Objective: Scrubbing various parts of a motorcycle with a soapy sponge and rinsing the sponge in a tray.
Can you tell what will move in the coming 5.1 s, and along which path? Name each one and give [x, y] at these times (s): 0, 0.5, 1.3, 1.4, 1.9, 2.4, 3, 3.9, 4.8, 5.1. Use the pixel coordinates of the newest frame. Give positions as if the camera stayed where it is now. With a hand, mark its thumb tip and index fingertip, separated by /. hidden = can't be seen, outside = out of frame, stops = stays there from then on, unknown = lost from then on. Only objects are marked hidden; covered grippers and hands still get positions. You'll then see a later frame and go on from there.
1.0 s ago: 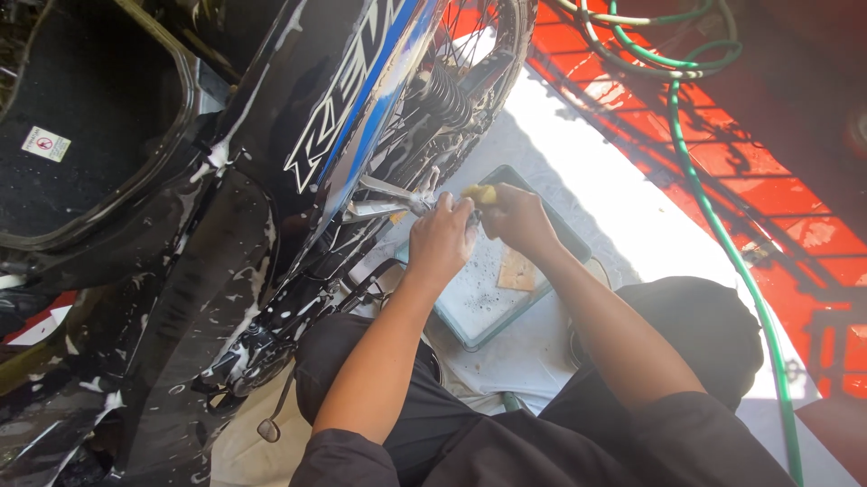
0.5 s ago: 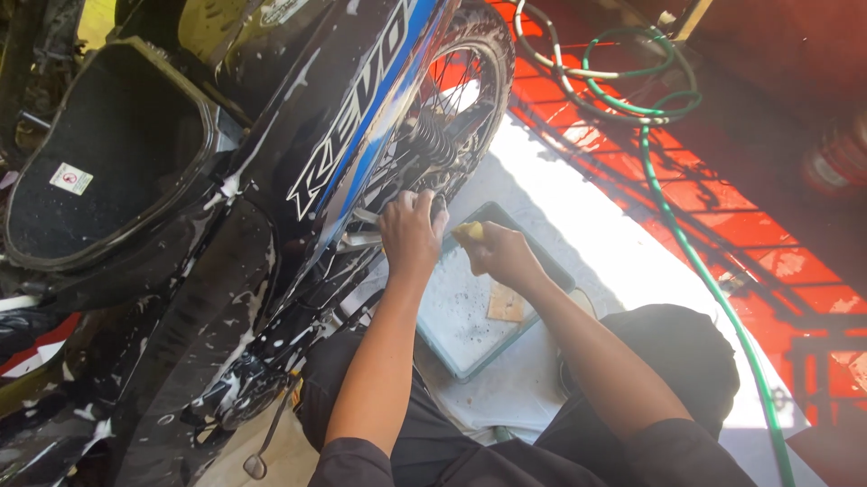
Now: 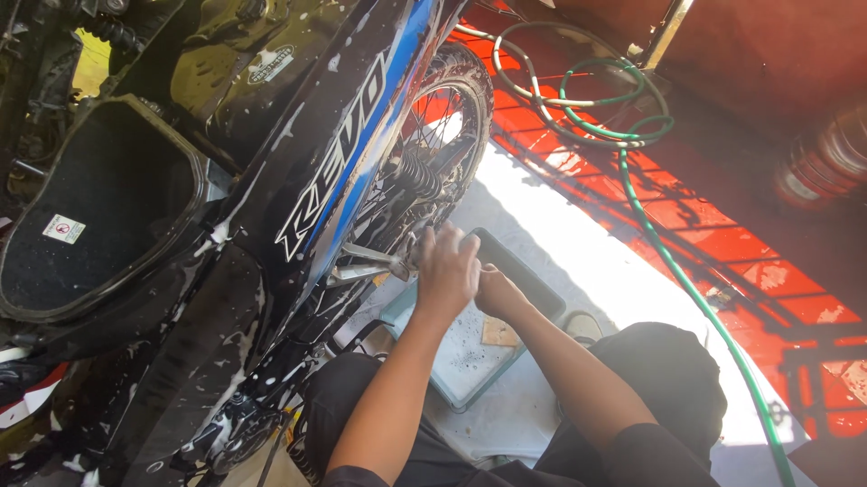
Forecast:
yellow sponge: [488, 271] [491, 293] [471, 308] stops
tan rectangular sponge: [500, 330] [500, 330] [496, 320] [496, 324] [496, 344] [498, 279] [510, 271] [478, 269] [460, 268] [456, 275]
left hand: [468, 255]/[467, 237] [468, 303]/[467, 297] [462, 311]/[460, 307] [462, 315]/[459, 307] [464, 320]/[461, 308] [482, 308]/[480, 286] [495, 278]/[489, 261] [472, 302]/[466, 255] [481, 299]/[446, 261] [479, 289]/[437, 254]
right hand: [471, 291]/[472, 286] [505, 322]/[497, 308] [504, 316]/[501, 298] [505, 318]/[505, 307] [505, 324]/[508, 326] [488, 300]/[486, 284] [549, 242]/[507, 241] [452, 258]/[465, 264] [456, 259]/[452, 243] [470, 249]/[454, 245]

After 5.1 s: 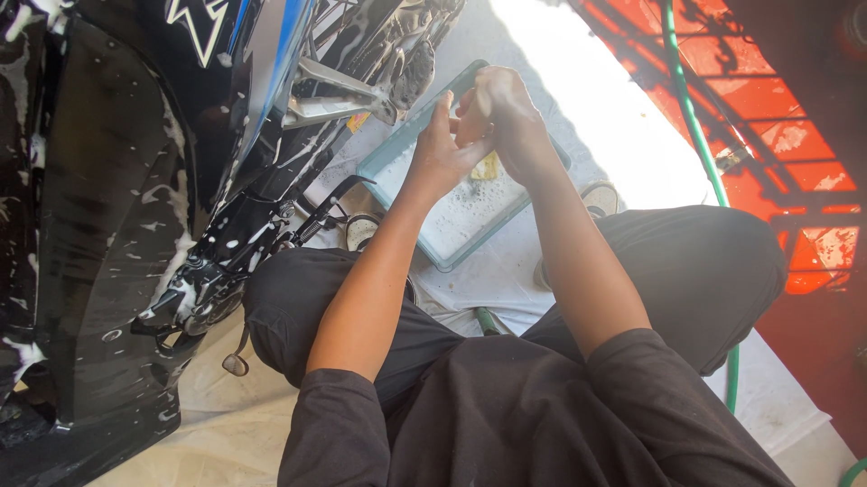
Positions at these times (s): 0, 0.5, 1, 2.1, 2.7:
tan rectangular sponge: [475, 115] [474, 125] [474, 127] [465, 138] [466, 131]
left hand: [499, 142]/[448, 95] [486, 142]/[470, 112] [482, 149]/[472, 130] [466, 162]/[456, 157] [454, 140]/[450, 136]
right hand: [499, 79]/[476, 75] [442, 132]/[458, 129] [465, 113]/[458, 78] [462, 102]/[482, 129] [478, 99]/[476, 117]

